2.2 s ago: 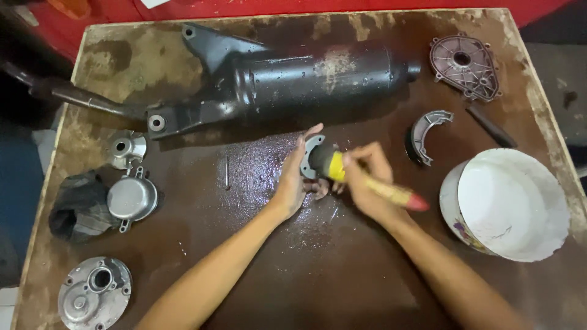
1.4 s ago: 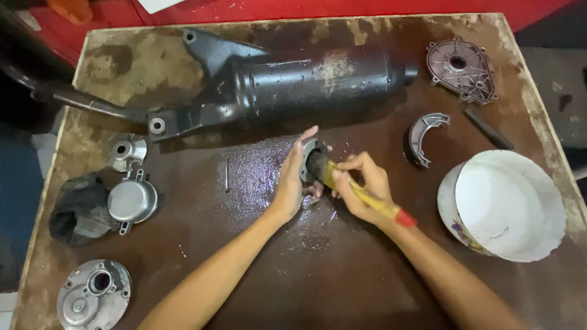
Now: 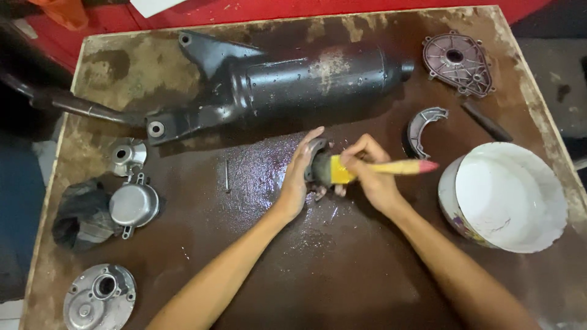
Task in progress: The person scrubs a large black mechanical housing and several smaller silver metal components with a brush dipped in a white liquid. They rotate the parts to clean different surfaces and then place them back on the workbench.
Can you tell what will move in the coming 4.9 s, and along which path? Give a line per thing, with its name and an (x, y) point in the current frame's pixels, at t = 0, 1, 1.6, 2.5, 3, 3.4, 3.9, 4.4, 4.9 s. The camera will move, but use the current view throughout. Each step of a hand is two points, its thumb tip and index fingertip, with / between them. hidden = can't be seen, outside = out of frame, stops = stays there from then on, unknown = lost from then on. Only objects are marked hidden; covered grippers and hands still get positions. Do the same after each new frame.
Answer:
yellow paintbrush with red tip: (372, 168) (574, 182) (369, 162) (363, 169) (366, 167) (360, 179) (352, 187) (351, 187) (361, 179)
left hand: (302, 146)/(320, 130) (291, 137)/(320, 130) (290, 136)/(326, 131) (291, 143)/(324, 140) (292, 142)/(326, 140) (291, 141)/(324, 139) (290, 141)/(322, 138) (287, 142)/(318, 137) (288, 145)/(310, 129)
right hand: (346, 159)/(352, 159) (525, 179)/(528, 177) (331, 152)/(337, 146) (323, 162)/(327, 158) (327, 162)/(329, 158) (324, 162)/(327, 155) (322, 164)/(322, 158) (324, 163)/(326, 157) (331, 158)/(335, 153)

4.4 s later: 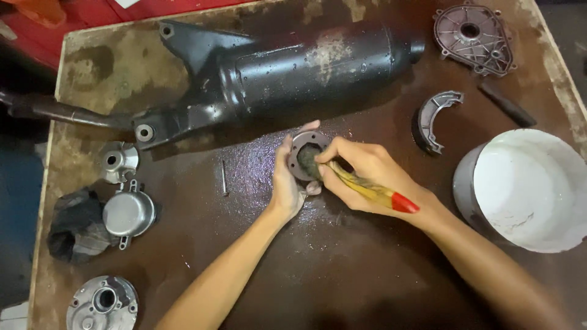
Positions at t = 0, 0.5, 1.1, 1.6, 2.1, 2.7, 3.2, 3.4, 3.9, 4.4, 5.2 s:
yellow paintbrush with red tip: (358, 184) (369, 175) (376, 160) (372, 168) (368, 180) (383, 156) (384, 154) (381, 164) (385, 158) (385, 158) (373, 196)
left hand: (287, 137)/(320, 129) (287, 140)/(312, 120) (285, 140)/(304, 115) (292, 144)/(311, 117) (294, 143)/(312, 117) (294, 145)/(310, 117) (296, 145)/(314, 119) (295, 144)/(314, 120) (295, 143)/(316, 120) (297, 141)/(315, 120) (295, 137)/(302, 137)
right hand: (327, 160)/(329, 153) (336, 153)/(339, 147) (339, 146)/(341, 144) (338, 148)/(341, 147) (337, 152)/(340, 148) (339, 150)/(341, 151) (339, 149)/(341, 150) (338, 153)/(341, 153) (343, 152)/(344, 152) (342, 152)/(343, 152) (341, 171)/(345, 168)

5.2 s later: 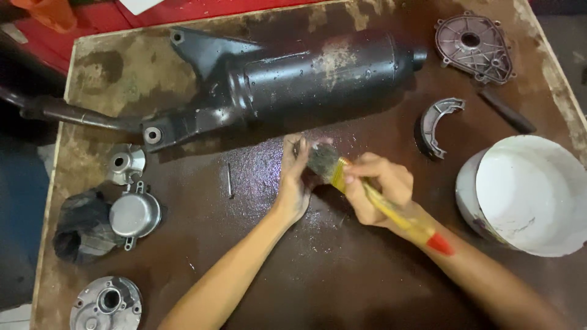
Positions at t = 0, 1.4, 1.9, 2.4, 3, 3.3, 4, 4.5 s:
yellow paintbrush with red tip: (376, 199) (381, 176) (384, 177) (382, 176) (377, 185) (377, 185) (375, 184) (375, 180)
left hand: (300, 140)/(307, 140) (298, 141)/(311, 143) (282, 139)/(306, 139) (278, 138)/(304, 136) (281, 137)/(314, 142) (282, 137)/(320, 143) (294, 142)/(320, 142) (297, 142)/(325, 148)
right hand: (345, 174)/(350, 171) (337, 166)/(335, 160) (341, 169)/(340, 162) (341, 170)/(341, 164) (343, 170)/(341, 162) (341, 169)/(341, 162) (338, 169)/(335, 163) (338, 167)/(336, 159)

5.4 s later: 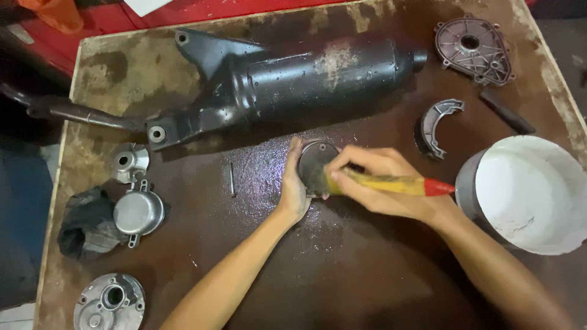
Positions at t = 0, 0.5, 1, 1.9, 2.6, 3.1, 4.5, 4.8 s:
yellow paintbrush with red tip: (376, 183) (375, 186) (372, 186) (374, 183) (374, 175) (372, 181) (383, 176) (440, 148)
small round metal clutch disc: (318, 165) (317, 166) (315, 165) (316, 164) (316, 163) (316, 163) (314, 160) (352, 155)
left hand: (293, 143)/(323, 146) (293, 142)/(322, 147) (289, 141)/(322, 149) (293, 141)/(322, 147) (289, 143)/(318, 145) (290, 143)/(311, 138) (285, 134)/(326, 143) (334, 135)/(348, 141)
right hand: (336, 172)/(335, 165) (334, 175)/(330, 166) (332, 174)/(333, 160) (335, 170)/(337, 160) (333, 169)/(334, 158) (333, 173)/(332, 164) (345, 161)/(348, 151) (393, 130)/(400, 124)

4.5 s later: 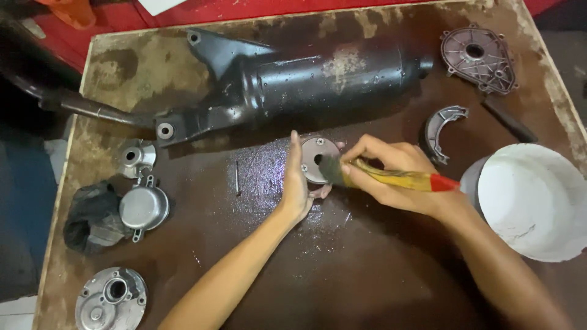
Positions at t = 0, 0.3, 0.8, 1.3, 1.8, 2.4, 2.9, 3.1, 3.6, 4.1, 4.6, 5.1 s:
yellow paintbrush with red tip: (387, 177) (444, 150) (475, 152) (299, 187) (193, 260) (420, 189) (548, 184) (564, 176) (368, 189) (356, 193) (376, 188) (379, 190)
small round metal clutch disc: (319, 159) (357, 156) (401, 130) hidden hidden (388, 132) stops
round silver cover plate with offset hole: (111, 300) (111, 300) (111, 300) (111, 300) (145, 266) (260, 191) (340, 155) (332, 154) (327, 153) (330, 159) (323, 153) (317, 152)
left hand: (290, 133)/(330, 144) (339, 136)/(352, 142) (398, 117)/(391, 122) (306, 193)/(304, 184) (163, 273)/(139, 266) (200, 181)/(260, 164) (300, 127)/(344, 114) (297, 127)/(331, 111) (296, 132)/(328, 112) (300, 136)/(330, 117) (293, 133)/(323, 111) (288, 133)/(317, 111)
right hand: (350, 160)/(353, 151) (398, 132)/(405, 126) (425, 136)/(431, 131) (266, 217)/(268, 208) (157, 266)/(161, 259) (388, 174)/(395, 158) (510, 177)/(517, 173) (510, 150)/(518, 148) (337, 164)/(341, 155) (332, 161)/(337, 152) (347, 160)/(352, 155) (357, 164)/(361, 162)

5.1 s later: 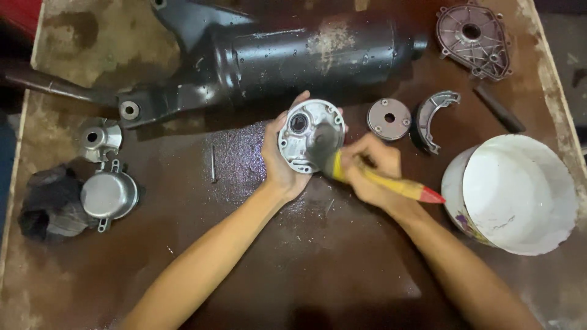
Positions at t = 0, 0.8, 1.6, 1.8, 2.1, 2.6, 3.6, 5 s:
yellow paintbrush with red tip: (374, 178) (378, 176) (381, 170) (375, 175) (378, 179) (374, 169) (381, 155) (376, 159)
right hand: (352, 151)/(356, 149) (351, 153)/(355, 151) (348, 151)/(354, 150) (354, 149)/(358, 147) (351, 155)/(355, 152) (354, 146)/(357, 143) (357, 138)/(360, 133) (353, 141)/(357, 136)

